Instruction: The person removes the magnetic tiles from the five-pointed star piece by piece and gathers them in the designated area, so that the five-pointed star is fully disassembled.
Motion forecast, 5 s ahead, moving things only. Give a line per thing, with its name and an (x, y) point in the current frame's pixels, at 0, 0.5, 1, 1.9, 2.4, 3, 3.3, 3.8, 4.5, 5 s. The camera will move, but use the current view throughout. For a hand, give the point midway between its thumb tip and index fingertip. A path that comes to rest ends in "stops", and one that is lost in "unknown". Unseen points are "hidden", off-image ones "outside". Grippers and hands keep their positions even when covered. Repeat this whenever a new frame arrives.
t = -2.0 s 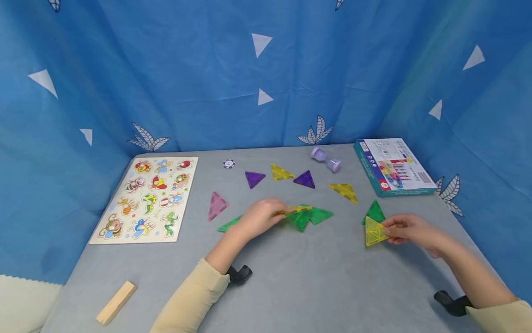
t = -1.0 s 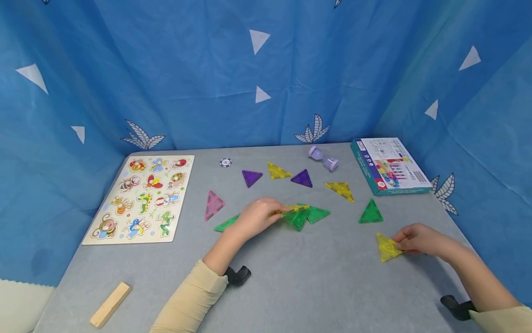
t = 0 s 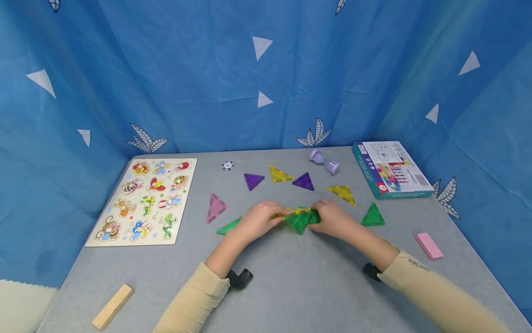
green triangular magnetic tile: (313, 216) (320, 210) (328, 206) (336, 207) stops
green triangular magnetic tile: (301, 221) (301, 221) (301, 221) (294, 220) (313, 209) (306, 198) (293, 185) (275, 195) (278, 199) (278, 199)
right hand: (311, 221) (323, 215) (329, 210) (290, 224) (309, 209) (311, 189) (300, 177) (286, 188) (305, 214) (306, 226)

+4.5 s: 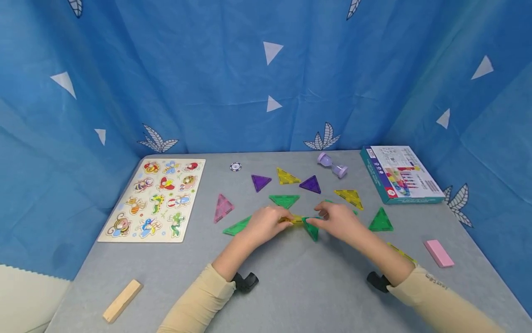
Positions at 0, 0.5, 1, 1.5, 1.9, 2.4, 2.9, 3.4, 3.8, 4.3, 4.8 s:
teal-green triangular magnetic tile: (312, 228) (312, 222) (319, 197) (259, 188) (246, 198) stops
yellow triangular magnetic tile: (298, 221) (298, 221) (298, 221) (298, 221) (298, 221) (298, 221) (309, 217) (320, 203) (355, 219) (365, 237) (365, 237)
right hand: (312, 217) (312, 228) (319, 199) (262, 183) (250, 194) (269, 183) (302, 225) (316, 211) (350, 221) (347, 227) (288, 221)

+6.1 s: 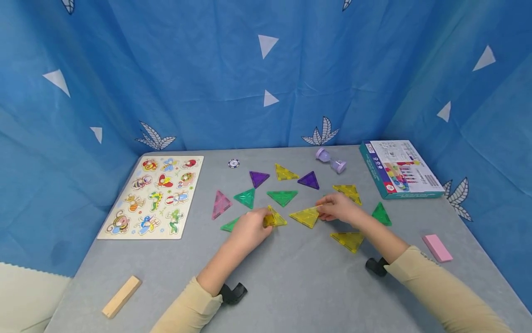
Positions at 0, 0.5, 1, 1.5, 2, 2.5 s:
yellow triangular magnetic tile: (276, 218) (275, 219) (274, 217) (278, 218) (278, 235) (275, 235)
yellow triangular magnetic tile: (269, 217) (264, 215) (258, 213) (246, 217) (205, 248) (204, 250)
left hand: (271, 221) (265, 218) (258, 215) (237, 219) (203, 239) (203, 237)
right hand: (317, 208) (287, 212) (274, 212) (276, 213) (272, 228) (273, 223)

